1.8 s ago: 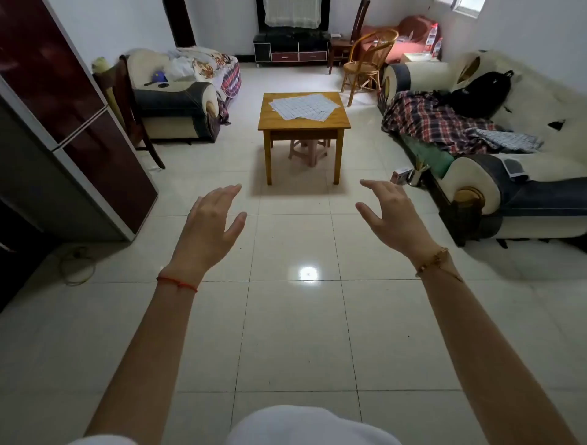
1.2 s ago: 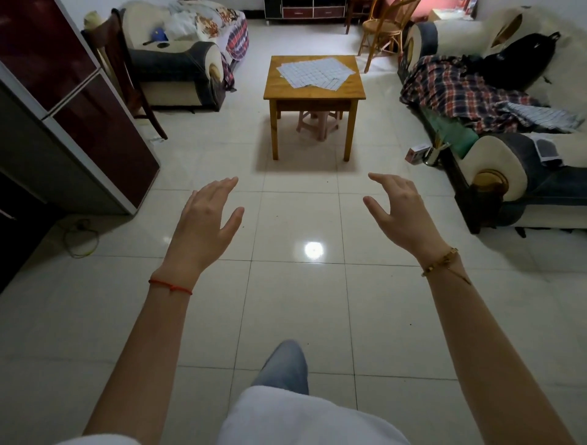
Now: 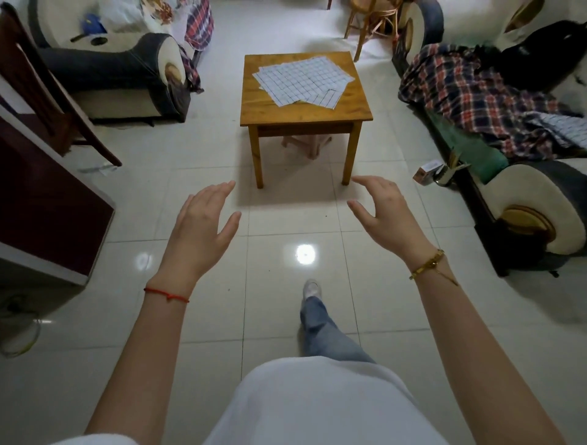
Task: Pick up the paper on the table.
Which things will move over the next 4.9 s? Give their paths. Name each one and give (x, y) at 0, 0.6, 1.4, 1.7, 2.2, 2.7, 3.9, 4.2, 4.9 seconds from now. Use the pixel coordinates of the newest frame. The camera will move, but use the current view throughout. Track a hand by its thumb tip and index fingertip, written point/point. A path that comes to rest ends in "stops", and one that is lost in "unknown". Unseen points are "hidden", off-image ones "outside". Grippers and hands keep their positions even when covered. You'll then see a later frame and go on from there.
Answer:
white grid-patterned sheet: (307, 79) (307, 79) (307, 79) (307, 79) (307, 79) (307, 79) (308, 75) (307, 71) (292, 56)
left hand: (235, 213)/(230, 182) (256, 74)/(251, 55) (244, 15)/(241, 4) (244, 12)/(243, 3) (254, 17)/(252, 9) (262, 36)/(262, 29) (265, 77)/(268, 75) (266, 78)/(267, 77) (263, 39)/(263, 39)
right hand: (351, 200)/(353, 176) (331, 72)/(333, 61) (296, 17)/(299, 11) (290, 13)/(293, 8) (296, 20)/(299, 17) (294, 40)/(296, 38) (291, 98)/(292, 94) (296, 81)/(294, 80) (308, 39)/(307, 39)

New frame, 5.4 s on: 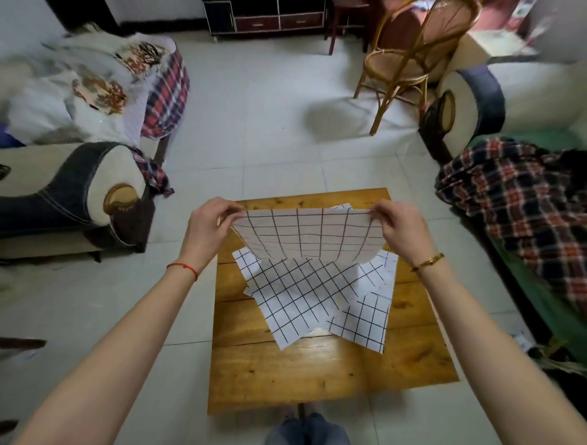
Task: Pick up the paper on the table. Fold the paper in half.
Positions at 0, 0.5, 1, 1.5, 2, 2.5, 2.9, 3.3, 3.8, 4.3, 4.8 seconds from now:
white grid-patterned sheet: (310, 235) (309, 215) (302, 231) (301, 264) (295, 300) (294, 300) (294, 309) (294, 311) (297, 314) (299, 335) (297, 350)
left hand: (241, 216)/(242, 211) (206, 193)/(211, 182) (165, 238)/(174, 215) (164, 259)/(179, 242) (221, 230)/(225, 226) (237, 231)/(240, 230) (237, 269)/(242, 269) (229, 270)/(233, 267) (226, 278)/(230, 272) (242, 344)/(248, 343) (237, 377)/(246, 381)
right hand: (380, 216)/(371, 213) (420, 180)/(412, 174) (425, 202)/(421, 197) (415, 225)/(409, 225) (365, 219)/(364, 224) (350, 228)/(346, 232) (350, 257)/(344, 259) (355, 258)/(348, 256) (363, 263)/(356, 259) (357, 325)/(351, 324) (354, 361)/(352, 364)

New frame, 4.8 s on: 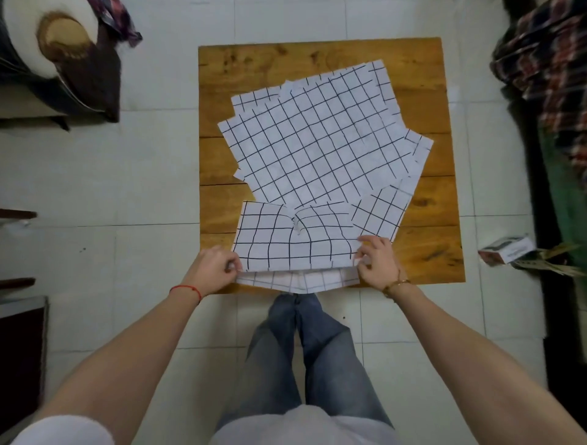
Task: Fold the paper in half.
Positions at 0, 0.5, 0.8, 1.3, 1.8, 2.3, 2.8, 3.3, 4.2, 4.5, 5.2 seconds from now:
white grid-patterned sheet: (297, 244) (296, 242) (294, 242) (294, 244) (294, 216) stops
left hand: (230, 268)/(239, 273) (248, 245)/(246, 253) (246, 204)/(241, 202) (249, 200)/(244, 200) (231, 180)/(227, 181) (239, 178)/(239, 174) (255, 197)/(256, 174) (252, 203)/(245, 179) (254, 203)/(245, 180) (248, 196)/(245, 178) (249, 192)/(240, 183)
right hand: (362, 261)/(359, 263) (351, 225)/(353, 233) (342, 199)/(342, 198) (341, 202)/(340, 201) (357, 176)/(357, 173) (350, 170)/(351, 169) (292, 186)/(289, 170) (265, 196)/(266, 174) (341, 182)/(352, 165) (323, 188)/(330, 166) (301, 213)/(300, 182)

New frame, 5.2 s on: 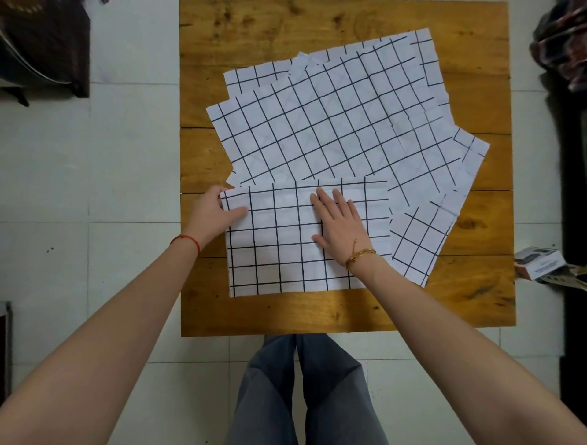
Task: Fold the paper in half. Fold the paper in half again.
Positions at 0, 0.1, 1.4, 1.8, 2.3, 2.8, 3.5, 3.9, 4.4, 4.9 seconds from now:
white grid-patterned sheet: (307, 237) (307, 237) (322, 238) stops
left hand: (248, 206)/(235, 194) (247, 214)/(236, 211) (326, 225)/(320, 199) (285, 227)/(287, 192) (287, 221)/(287, 184) (292, 224)/(289, 184) (282, 254)/(283, 221) (268, 312)/(274, 278) (278, 287)/(288, 266) (276, 266)/(280, 242)
right hand: (314, 234)/(315, 194) (313, 234)/(315, 194) (362, 203)/(364, 233) (359, 221)/(360, 229) (303, 215)/(305, 185) (349, 218)/(357, 191) (308, 231)/(304, 193) (308, 227)/(304, 192) (324, 214)/(328, 180) (350, 198)/(345, 183)

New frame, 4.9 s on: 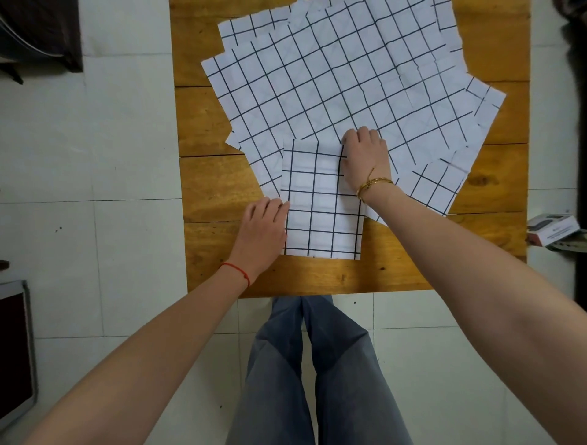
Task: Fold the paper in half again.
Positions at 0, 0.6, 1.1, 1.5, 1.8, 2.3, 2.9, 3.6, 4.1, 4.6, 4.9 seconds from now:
white grid-patterned sheet: (323, 199) (323, 197) (322, 220) (320, 222) (321, 224) (322, 224) (321, 222) (322, 222) (322, 224) (319, 225) (313, 223)
left hand: (281, 228)/(284, 204) (275, 221)/(283, 200) (272, 226)/(277, 214) (263, 218)/(277, 205) (280, 220)/(277, 198) (283, 236)/(278, 204) (284, 239)/(278, 204) (268, 272)/(282, 242) (279, 257)/(284, 241) (287, 243)/(277, 244) (281, 237)/(272, 236)
right hand: (356, 156)/(350, 140) (349, 151)/(346, 147) (357, 231)/(346, 223) (362, 254)/(346, 234) (339, 241)/(336, 218) (300, 229)/(296, 200) (347, 217)/(356, 186) (326, 273)/(320, 244) (358, 240)/(358, 225) (325, 196)/(324, 190) (320, 204)/(321, 204)

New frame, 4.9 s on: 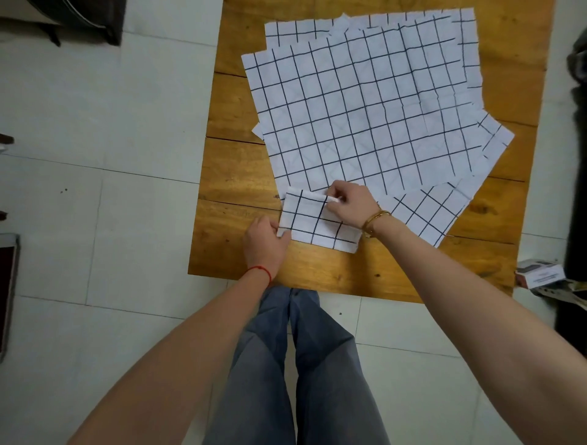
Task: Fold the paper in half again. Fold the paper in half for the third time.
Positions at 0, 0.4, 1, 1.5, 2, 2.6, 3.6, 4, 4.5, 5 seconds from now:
white grid-patterned sheet: (320, 220) (300, 198) (233, 224) (230, 230) stops
white grid-patterned sheet: (364, 110) (364, 110) (364, 110) (364, 110) (364, 110) (364, 105) (359, 89) (416, 70) (476, 33) (507, 57)
left hand: (288, 228)/(280, 226) (285, 208)/(282, 209) (210, 220)/(204, 208) (200, 228)/(197, 213) (236, 183)/(240, 167) (247, 117)/(259, 87) (296, 81)/(289, 87) (297, 16)/(295, 12) outside unknown
right hand: (331, 203)/(331, 202) (321, 193)/(333, 191) (260, 224)/(264, 232) (255, 225)/(261, 231) (297, 207)/(308, 203) (290, 203)/(297, 192) (415, 63)/(413, 68) outside/(586, 27) outside unknown

